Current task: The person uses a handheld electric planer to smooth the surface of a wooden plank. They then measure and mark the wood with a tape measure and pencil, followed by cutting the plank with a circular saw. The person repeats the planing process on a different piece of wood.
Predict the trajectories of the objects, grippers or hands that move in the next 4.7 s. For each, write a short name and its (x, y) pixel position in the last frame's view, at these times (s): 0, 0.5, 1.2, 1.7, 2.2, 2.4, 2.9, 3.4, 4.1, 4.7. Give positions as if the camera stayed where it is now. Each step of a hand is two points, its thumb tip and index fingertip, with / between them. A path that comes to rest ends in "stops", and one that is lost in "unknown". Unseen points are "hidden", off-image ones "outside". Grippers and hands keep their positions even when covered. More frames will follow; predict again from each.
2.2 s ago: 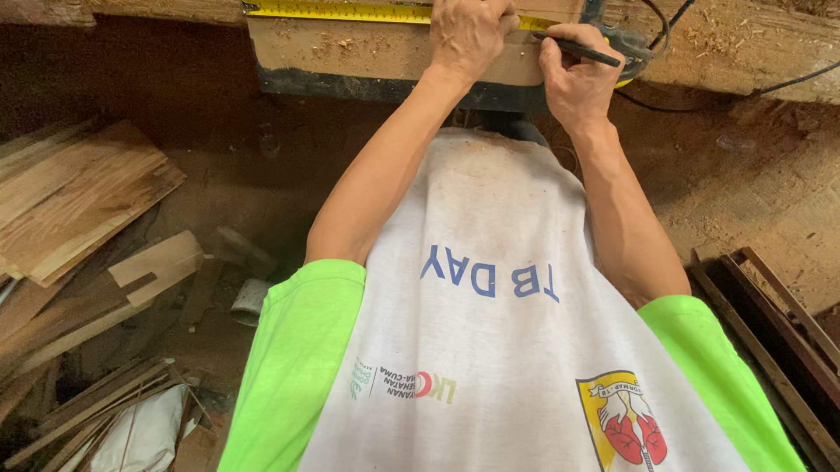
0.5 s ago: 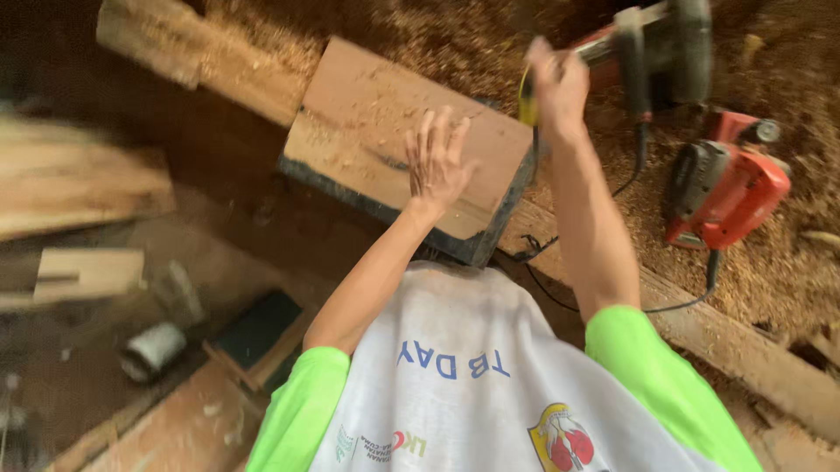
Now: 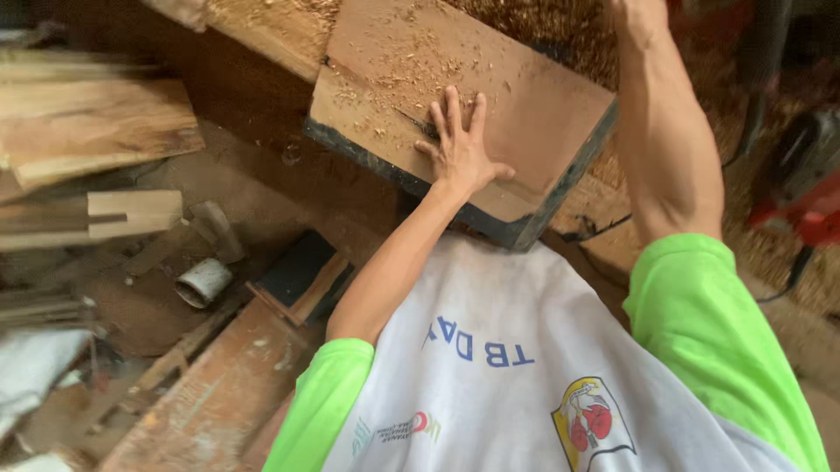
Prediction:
try square with red handle: hidden (529, 37) (528, 102) (532, 115) (531, 118) (531, 121) (525, 123) (535, 116) (545, 101) (531, 128)
black pencil: (586, 130) (564, 163) (507, 297) (507, 277) (515, 283) (519, 285) (521, 274) (537, 222) (587, 120) (509, 246)
left hand: (512, 176)/(478, 92) outside (546, 38)/(546, 32) (554, 44)/(558, 34) (553, 47)/(542, 42) (551, 49)/(543, 42) (546, 43)/(530, 39) (555, 49)/(558, 35) (552, 51)/(555, 36) (548, 49)/(538, 41)

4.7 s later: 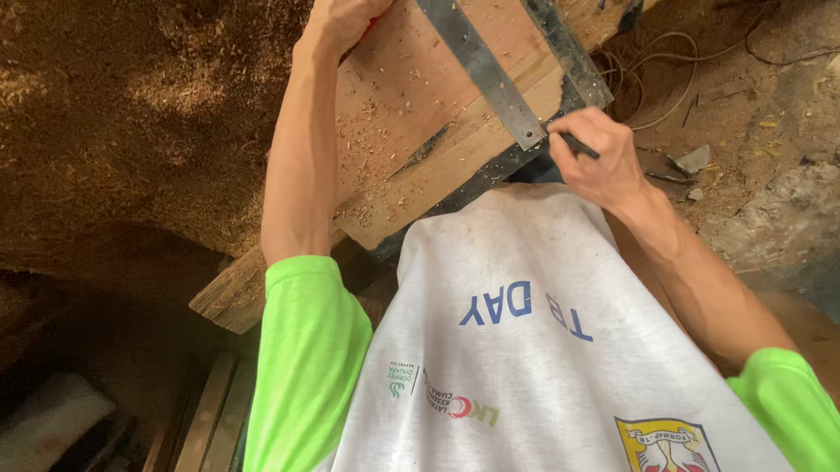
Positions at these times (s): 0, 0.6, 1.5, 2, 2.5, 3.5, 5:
try square with red handle: (462, 42) (447, 35) (498, 114) (494, 105) (508, 110) (497, 102) outside
black pencil: (572, 142) (563, 141) (560, 155) (562, 143) (623, 138) (563, 138) hidden
left hand: outside/(377, 6) outside (517, 207)/(513, 185) (506, 206)/(525, 152) (512, 201)/(529, 150) (508, 205)/(527, 156) (412, 160)/(360, 169)
right hand: (552, 129)/(550, 125) (549, 127)/(548, 123) (528, 185)/(561, 189) (531, 164)/(558, 175) (610, 148)/(592, 147) (544, 162)/(561, 166) outside

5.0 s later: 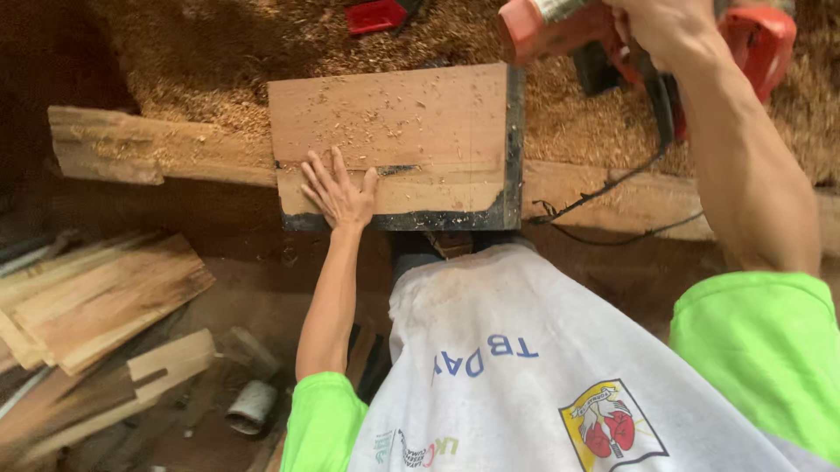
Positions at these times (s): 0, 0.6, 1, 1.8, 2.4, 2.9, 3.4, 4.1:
red and grey circular saw: (604, 33) (592, 280) (464, 303) (493, 280) (494, 276) (497, 267) (497, 260) (500, 246)
left hand: (373, 171)/(331, 147) (398, 173)/(385, 132) (410, 185)/(412, 139) (419, 191)/(417, 124) stops
right hand: outside (547, 293)/(566, 290) (418, 323)/(440, 312) (441, 311)/(456, 294) (445, 306)/(454, 294) (446, 300)/(456, 288) (446, 292)/(455, 280) (442, 277)/(457, 264)

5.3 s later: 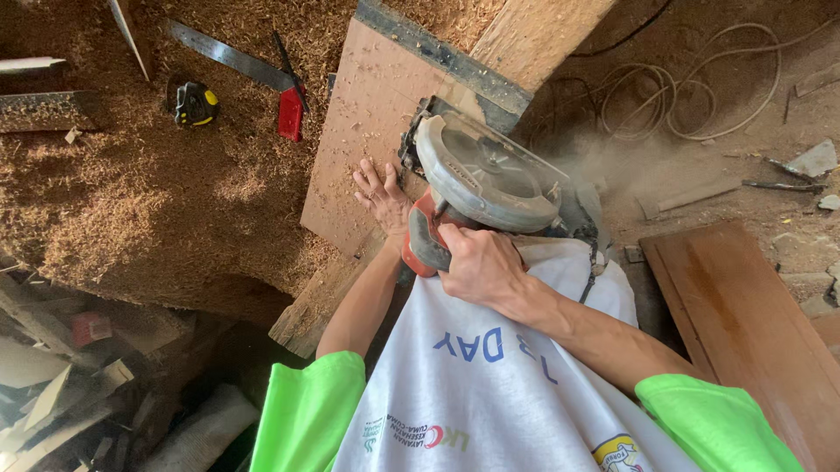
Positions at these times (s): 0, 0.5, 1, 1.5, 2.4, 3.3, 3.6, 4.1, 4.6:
red and grey circular saw: (479, 181) (465, 168) (449, 160) (437, 151) (415, 141) (396, 129) (391, 129) (380, 124) (369, 116)
right hand: (443, 258)/(446, 238) (429, 248)/(435, 234) (415, 239)/(422, 226) (403, 235)/(409, 216) (387, 225)/(389, 204) (370, 213)/(372, 192) (363, 211)/(367, 188) (350, 210)/(355, 181) (343, 197)/(347, 173)

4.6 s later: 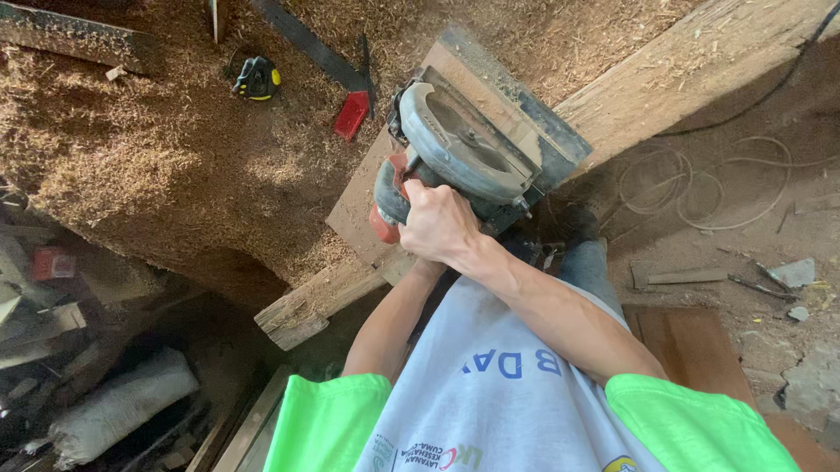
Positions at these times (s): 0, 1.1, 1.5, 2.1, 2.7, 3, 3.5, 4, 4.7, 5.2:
wooden plank with black edge: (407, 177) (407, 177) (407, 177) (407, 177) (407, 177) (407, 177) (407, 177) (428, 199) (404, 213) (446, 312)
red and grey circular saw: (453, 151) (418, 129) (410, 125) (399, 120) (362, 126) (348, 132) (352, 133) outside outside (499, 242)
left hand: (464, 220)/(439, 184) (473, 227)/(448, 189) (476, 230)/(452, 189) (477, 231)/(450, 188) (474, 221)/(453, 192) (474, 220)/(455, 190) (442, 208)/(416, 207) (486, 208)/(517, 212) (445, 271)/(468, 239) (501, 332)/(521, 287)
right hand: (406, 220)/(415, 198) (383, 193)/(390, 173) (376, 187)/(384, 168) (364, 170)/(371, 154) (353, 152)/(358, 134) (346, 150)/(345, 119) (406, 142)/(384, 107) outside outside (469, 322)/(480, 316)

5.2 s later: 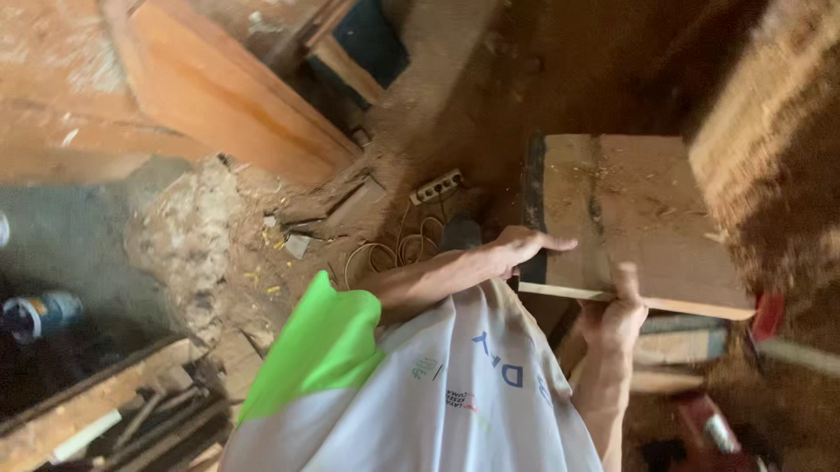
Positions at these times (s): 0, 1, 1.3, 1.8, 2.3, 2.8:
wooden plank with black edge: (627, 220) (475, 194) (521, 195) (448, 135) (373, 77) (366, 60)
left hand: (571, 242)/(546, 249) (427, 211)/(440, 211) (455, 217)/(460, 216) (377, 234)/(389, 237) (375, 276)/(386, 279) (387, 235)/(391, 245)
right hand: (627, 268)/(609, 262) (515, 253)/(508, 257) (528, 237)/(526, 238) (425, 131)/(429, 134) (356, 70)/(355, 77) (458, 194)/(456, 198)

